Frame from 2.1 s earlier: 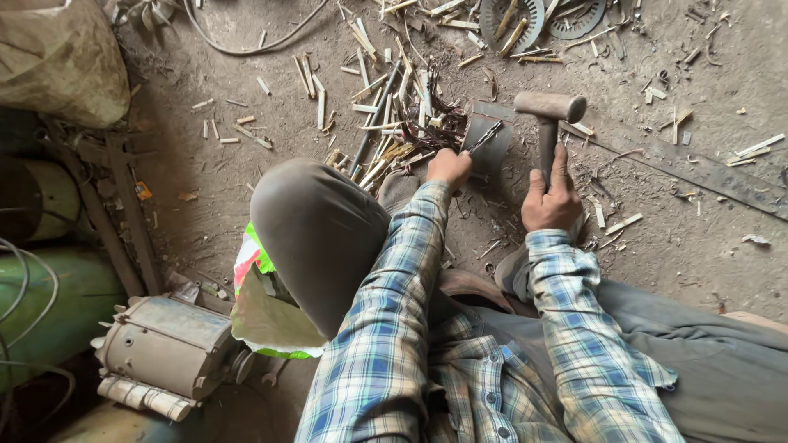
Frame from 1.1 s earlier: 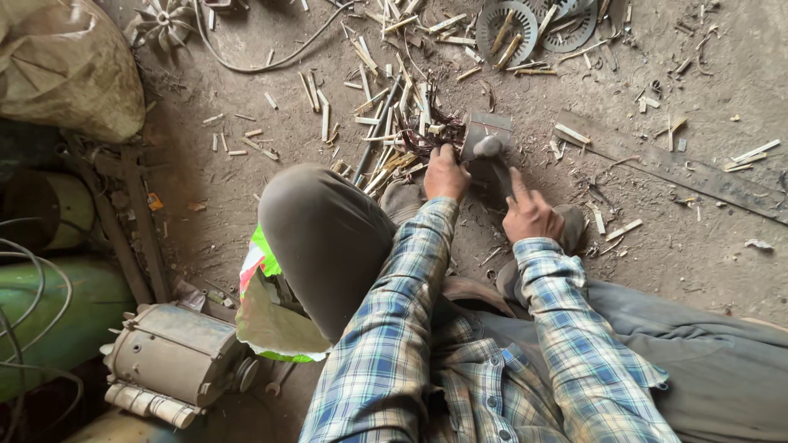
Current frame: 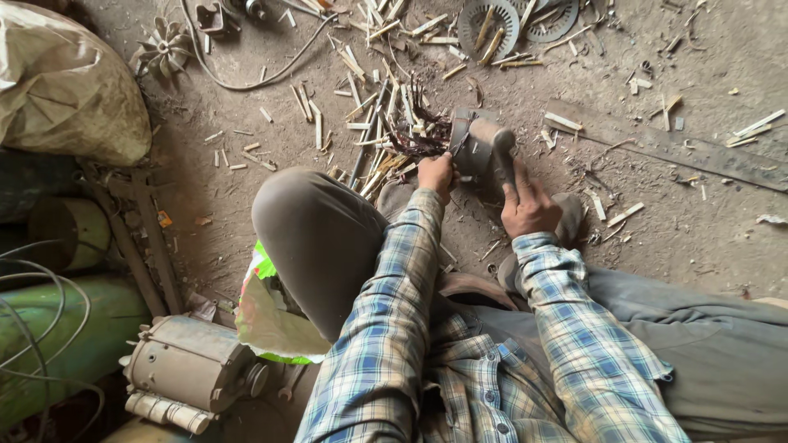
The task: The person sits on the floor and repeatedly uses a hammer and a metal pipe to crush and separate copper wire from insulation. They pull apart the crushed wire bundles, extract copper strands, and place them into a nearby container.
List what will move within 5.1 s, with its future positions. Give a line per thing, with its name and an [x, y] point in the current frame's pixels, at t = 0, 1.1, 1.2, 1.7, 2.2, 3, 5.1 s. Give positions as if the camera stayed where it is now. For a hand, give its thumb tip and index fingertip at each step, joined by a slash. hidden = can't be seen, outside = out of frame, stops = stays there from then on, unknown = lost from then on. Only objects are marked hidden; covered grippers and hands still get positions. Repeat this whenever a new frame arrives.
hammer with metal handle: [500, 153] [569, 145] stops
small bundle of dark copper wire: hidden [523, 133] [526, 134] [519, 149] [542, 197] [527, 144] hidden
left hand: [450, 145]/[453, 154] [529, 152]/[538, 125] [533, 156]/[549, 130] [509, 107]/[522, 125] [541, 135]/[549, 169] [474, 96]/[497, 114] [447, 121]/[457, 103]
right hand: [504, 182]/[516, 150] [532, 143]/[532, 136] [540, 142]/[531, 143] [513, 150]/[515, 151] [555, 194]/[538, 187] [548, 167]/[545, 141] unknown

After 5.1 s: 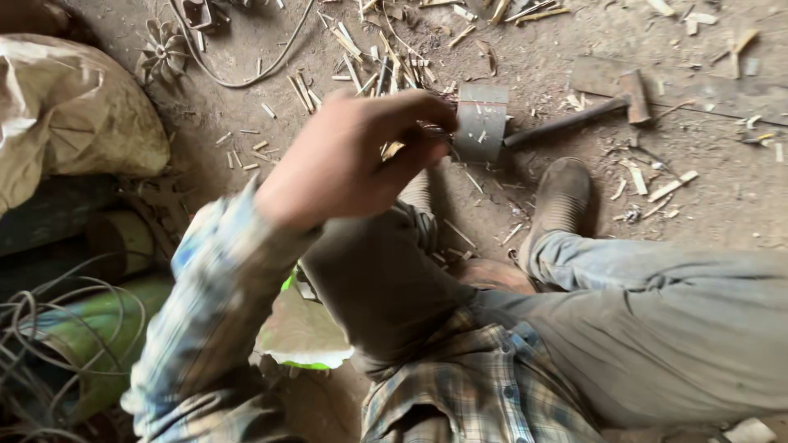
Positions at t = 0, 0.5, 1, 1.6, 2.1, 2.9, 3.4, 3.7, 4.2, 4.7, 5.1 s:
grey motor stator with copper windings: [478, 124] [480, 128] [489, 137] [491, 130] [491, 126] [491, 126] [487, 126] [486, 126] [484, 125] [476, 113] [479, 119]
left hand: [428, 150]/[438, 128] [427, 125]/[425, 128] [429, 150]/[428, 152] [446, 174]/[449, 172] [445, 166]/[446, 157] [449, 160]/[456, 157] [454, 163]/[461, 161] [472, 160]/[465, 163] [463, 157]/[462, 165] [423, 129]/[420, 146] [411, 150]/[422, 151]

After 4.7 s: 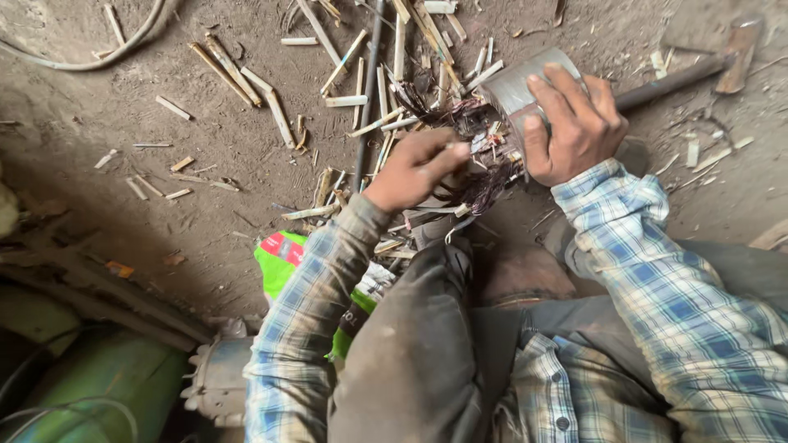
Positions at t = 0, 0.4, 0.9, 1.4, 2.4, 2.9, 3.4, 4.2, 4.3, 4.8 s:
grey motor stator with copper windings: [536, 101] [532, 102] [530, 102] [531, 105] [540, 108] [538, 100] [538, 108] [541, 105] [540, 101] [555, 91]
left hand: [471, 154]/[459, 169] [434, 156]/[445, 148] [385, 126]/[392, 118] [465, 209]/[453, 194] [471, 166]/[482, 120] [519, 149]/[504, 140] [329, 60]/[305, 51] [484, 155]/[473, 134] [490, 156]/[484, 141] [507, 168]/[509, 145]
right hand: [535, 113]/[538, 84] [536, 104]/[537, 82] [533, 104]/[533, 79] [527, 112]/[530, 81] [552, 120]/[546, 91] [547, 112]/[547, 86] [551, 114]/[545, 88] [557, 115]/[550, 86] [555, 112]/[551, 85] [549, 111]/[553, 87]

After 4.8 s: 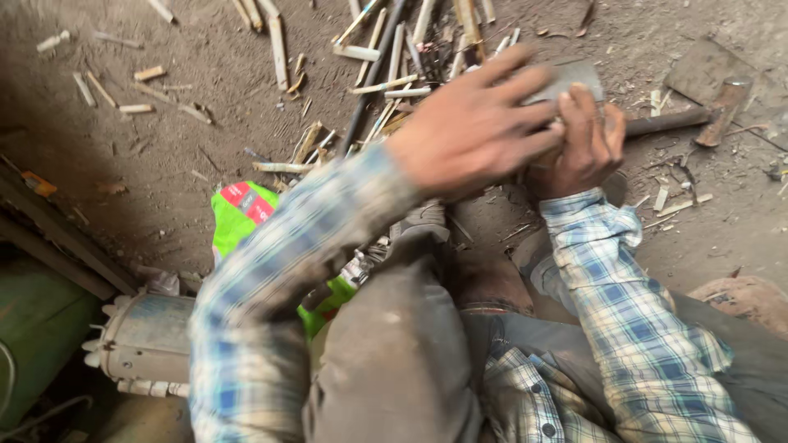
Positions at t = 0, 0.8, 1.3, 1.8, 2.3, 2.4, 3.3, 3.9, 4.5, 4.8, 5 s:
grey motor stator with copper windings: [566, 98] [535, 95] [531, 92] [523, 91] [538, 99] [538, 99] [547, 114] [549, 116] [545, 122] stops
left hand: [509, 157]/[518, 134] [469, 152]/[442, 137] [475, 146]/[474, 127] [440, 131]/[434, 135] [471, 155]/[456, 154] [470, 157]/[457, 155] [470, 143]/[465, 176] [420, 128]/[452, 139] [408, 156]/[422, 146] [419, 167]/[433, 162] [437, 195]/[447, 185]
right hand: [557, 116]/[565, 95] [551, 114]/[559, 90] [540, 113]/[550, 84] [538, 113]/[550, 83] [538, 113]/[550, 84] [538, 114]/[550, 84] [554, 123]/[559, 95] [561, 124]/[562, 96] [578, 112]/[581, 88] [437, 198]/[441, 184] [438, 205]/[452, 210]

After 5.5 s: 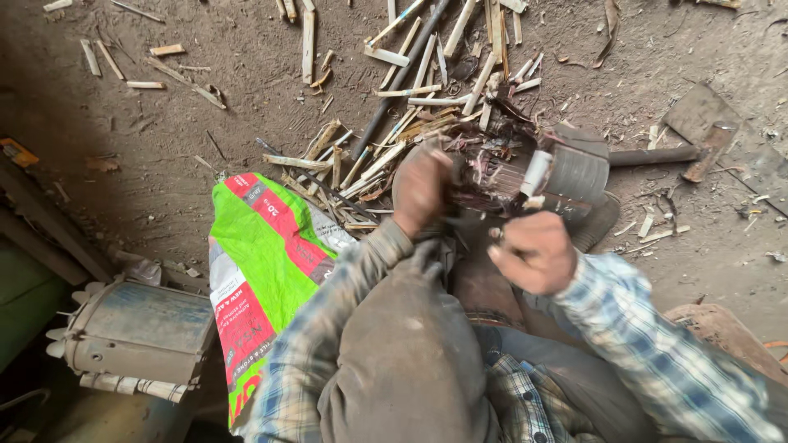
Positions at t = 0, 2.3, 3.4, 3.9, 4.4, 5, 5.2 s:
grey motor stator with copper windings: [564, 172] [560, 129] [560, 129] [560, 129] [552, 152] [523, 114] [519, 115]
left hand: [444, 161]/[456, 174] [386, 210]/[387, 196] outside [637, 349]/[629, 333] [482, 236]/[495, 207] [475, 144]/[492, 117] [464, 140]/[466, 115]
right hand: [499, 241]/[519, 250] outside outside outside outside outside outside

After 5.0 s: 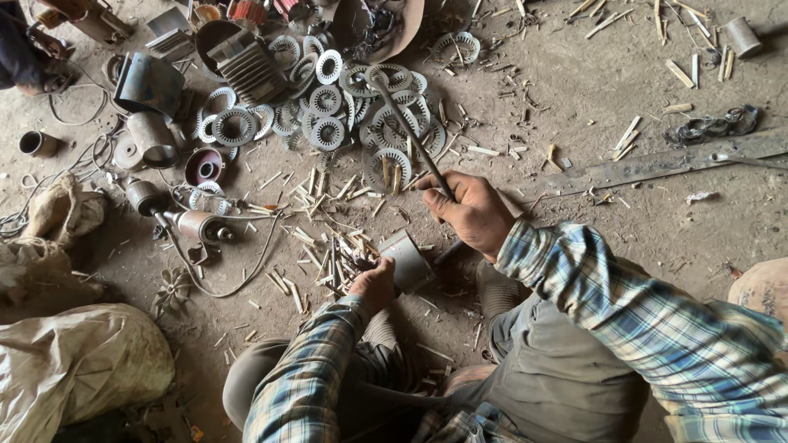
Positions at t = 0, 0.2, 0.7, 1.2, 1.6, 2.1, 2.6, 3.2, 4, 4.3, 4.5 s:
grey motor stator with copper windings: [404, 262] [403, 264] [404, 266] [406, 266] [406, 266] [406, 266] [406, 266] [406, 266] [395, 270] [392, 282] [392, 282]
long thin metal rod: [419, 145] [413, 151] [775, 282] outside outside outside outside outside hidden hidden hidden
rusty metal bucket holding copper wire: [763, 290] [763, 290] [763, 290] outside [748, 238] [683, 218] [670, 205] [701, 237] hidden hidden hidden
left hand: [382, 287]/[381, 271] [376, 289]/[370, 279] [383, 279]/[387, 263] [355, 271]/[357, 250] [344, 308]/[351, 280] [330, 349]/[337, 311] [344, 330]/[349, 297] [337, 331]/[341, 298] [349, 293]/[346, 287] [342, 288]/[333, 291] [324, 302]/[329, 294]
right hand: [427, 195]/[418, 194] [421, 194]/[415, 198] outside outside [737, 285]/outside outside [729, 272]/outside outside unknown

